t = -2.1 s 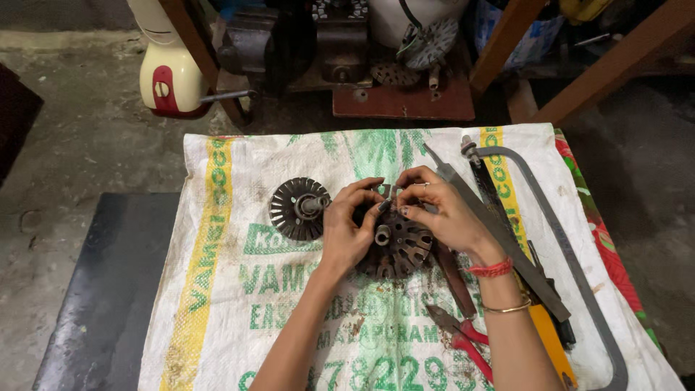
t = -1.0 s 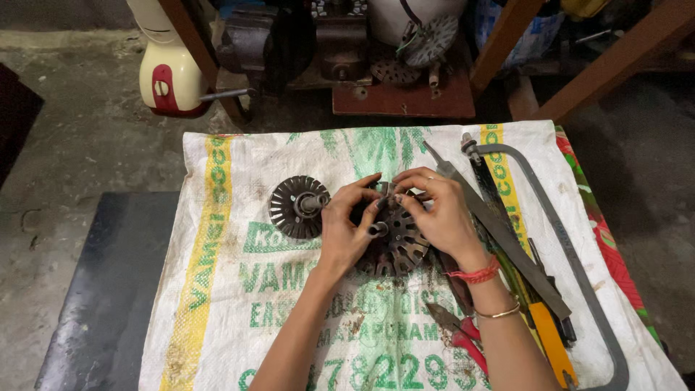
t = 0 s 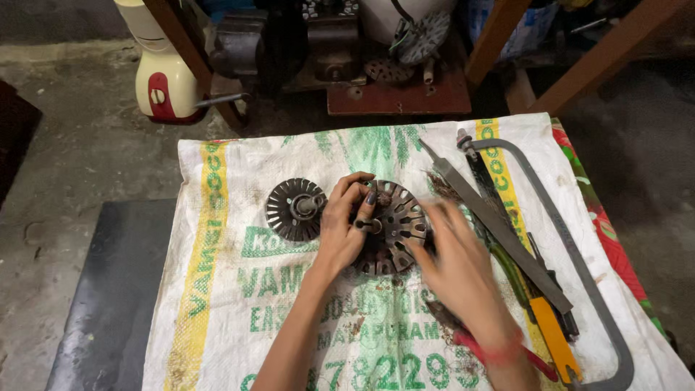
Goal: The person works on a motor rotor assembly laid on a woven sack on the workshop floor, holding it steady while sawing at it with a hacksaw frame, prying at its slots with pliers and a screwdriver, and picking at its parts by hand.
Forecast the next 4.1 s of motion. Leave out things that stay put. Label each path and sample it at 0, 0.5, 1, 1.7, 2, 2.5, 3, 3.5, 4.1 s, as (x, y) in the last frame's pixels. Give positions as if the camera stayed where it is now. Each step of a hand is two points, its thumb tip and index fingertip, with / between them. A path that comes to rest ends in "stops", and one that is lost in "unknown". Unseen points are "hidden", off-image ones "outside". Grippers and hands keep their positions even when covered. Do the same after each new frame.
red-handled cutting pliers: (464, 338) (454, 315) (529, 210) stops
left hand: (373, 196)/(370, 199) (375, 197)/(368, 197) (376, 196)/(372, 199) (380, 209)/(382, 197) (377, 209)/(381, 196) (380, 206)/(376, 193) (375, 202)/(370, 192) (372, 200)/(364, 174) (375, 194)/(370, 183)
right hand: (412, 244)/(425, 201) (453, 321)/(452, 306) (401, 208)/(399, 188) (393, 205)/(395, 207) (398, 205)/(400, 212) (393, 203)/(391, 202) (384, 198)/(392, 192) (387, 193)/(395, 178) (392, 183)/(394, 178)

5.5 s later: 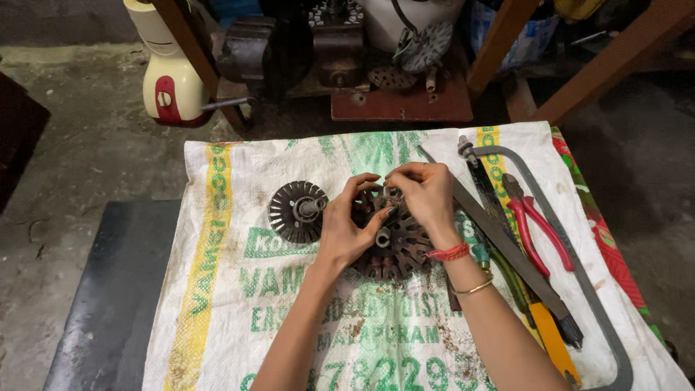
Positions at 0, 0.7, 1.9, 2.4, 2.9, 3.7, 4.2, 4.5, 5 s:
left hand: (388, 212)/(374, 177) (389, 211)/(371, 190) (392, 211)/(384, 189) (391, 212)/(391, 189) (393, 211)/(384, 176) (393, 213)/(375, 186) (393, 215)/(376, 182) (390, 214)/(379, 185) (388, 211)/(376, 189)
right hand: (395, 176)/(390, 177) (391, 175)/(391, 178) (395, 177)/(395, 171) (403, 182)/(402, 171) (407, 181)/(406, 173) (401, 182)/(399, 177) (411, 182)/(393, 184) (416, 194)/(403, 191) (416, 187)/(415, 191)

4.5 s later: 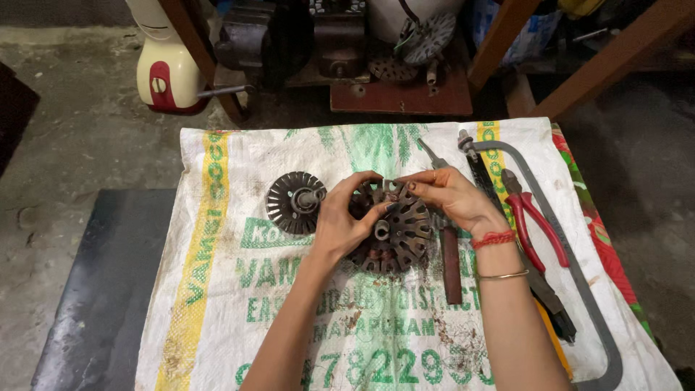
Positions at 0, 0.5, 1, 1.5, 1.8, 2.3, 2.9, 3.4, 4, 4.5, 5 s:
green-handled pliers: (498, 271) (498, 271) (498, 271) (498, 271) (498, 271) (498, 271) (473, 265) (422, 246) (413, 259) (417, 257) (418, 257)
left hand: (388, 207)/(377, 178) (385, 204)/(375, 183) (387, 210)/(388, 190) (378, 204)/(382, 189) (379, 204)/(381, 187) (377, 204)/(379, 188) (371, 199)/(374, 169) (375, 196)/(379, 180) (378, 201)/(386, 188) (378, 201)/(385, 189) (379, 193)/(384, 173)
right hand: (414, 189)/(401, 185) (414, 181)/(413, 185) (401, 197)/(398, 201) (408, 182)/(406, 193) (410, 172)/(407, 184) (487, 280)/(504, 267) (514, 294)/(510, 291) (482, 261)/(464, 275) (433, 275)/(438, 272) (438, 258)/(411, 271) (417, 293)/(415, 264)

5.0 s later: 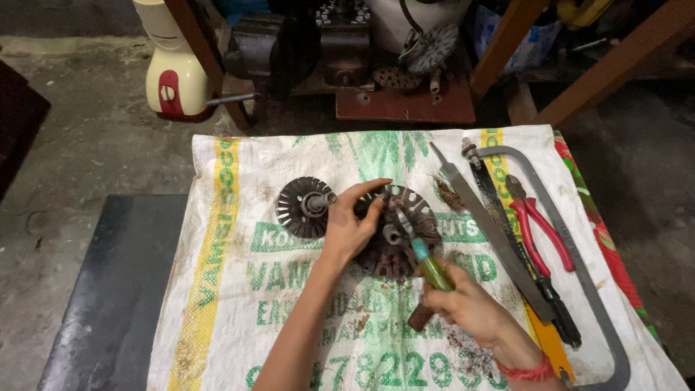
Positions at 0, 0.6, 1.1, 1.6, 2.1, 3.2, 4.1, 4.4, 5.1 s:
green-handled pliers: (426, 261) (451, 232) (448, 197) (420, 183) (463, 215) (457, 225) (438, 255) (430, 242) (441, 245)
left hand: (384, 199)/(388, 180) (384, 199)/(390, 181) (385, 201)/(390, 181) (384, 199)/(392, 180) (385, 200)/(392, 179) (383, 200)/(390, 181) (385, 199)/(392, 178) (385, 197)/(392, 178) (369, 197)/(385, 180)
right hand: (421, 298)/(419, 270) (487, 268)/(469, 214) (483, 180)/(455, 168) (431, 143)/(419, 151) (501, 242)/(467, 218) (496, 264)/(481, 232) (461, 291)/(437, 276) (454, 273)/(441, 268) (466, 277)/(449, 280)

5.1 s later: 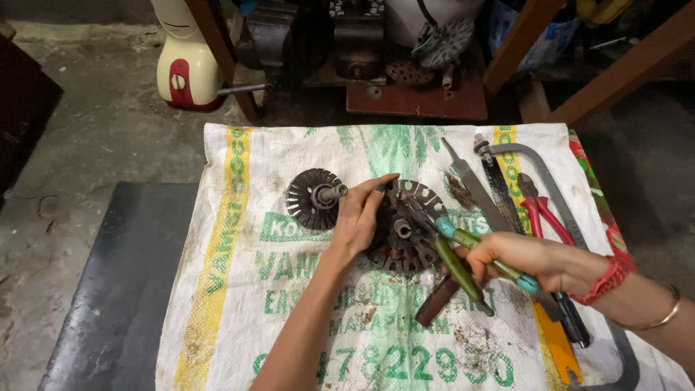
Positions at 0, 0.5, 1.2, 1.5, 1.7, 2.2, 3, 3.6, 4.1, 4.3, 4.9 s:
green-handled pliers: (451, 241) (463, 238) (470, 215) (472, 207) (472, 205) (460, 245) (465, 242) (457, 248) (448, 251) (441, 250) (418, 257)
left hand: (377, 191)/(393, 175) (400, 192)/(401, 175) (402, 191)/(401, 174) (399, 191)/(399, 174) (399, 191)/(400, 174) (401, 189)/(401, 173) (402, 190)/(405, 174) (399, 188)/(403, 172) (373, 193)/(365, 165) (406, 286)/(405, 274) (430, 274)/(428, 262)
right hand: (472, 275)/(454, 278) (486, 276)/(478, 260) (510, 234)/(487, 189) (511, 219)/(486, 183) (507, 217)/(483, 179) (491, 288)/(456, 272) (481, 289)/(467, 267) (469, 288)/(460, 277) (454, 286)/(455, 280) (442, 282)/(442, 284) (562, 288)/(588, 265)

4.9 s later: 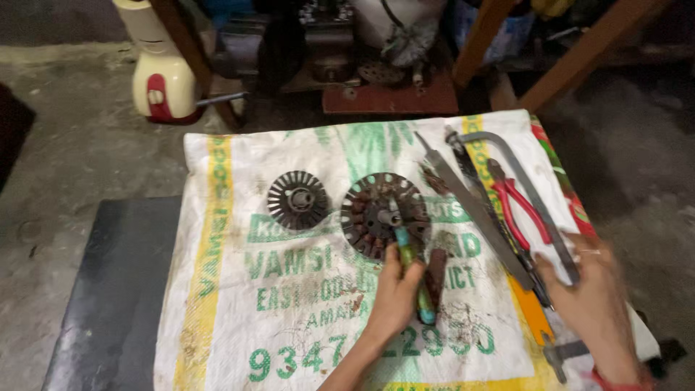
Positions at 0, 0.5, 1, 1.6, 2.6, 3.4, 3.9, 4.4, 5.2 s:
grey hacksaw with orange-ended blade: (523, 234) (523, 234) (530, 228) (444, 177) (426, 191) (414, 156) (419, 162) (418, 170) (422, 174)
left hand: (418, 264)/(414, 253) (425, 265)/(418, 254) (418, 279)/(410, 258) (419, 276)/(411, 257) (419, 274)/(413, 257) (416, 278)/(410, 257) (413, 274)/(408, 256) (412, 277)/(396, 249) (419, 280)/(413, 260)
right hand: (541, 265)/(563, 242) (564, 283)/(592, 264) (596, 280)/(603, 271) (529, 238)/(531, 226) (504, 247)/(497, 241) (470, 207)/(469, 176) (481, 207)/(480, 174) (473, 220)/(471, 189) (481, 227)/(482, 196)

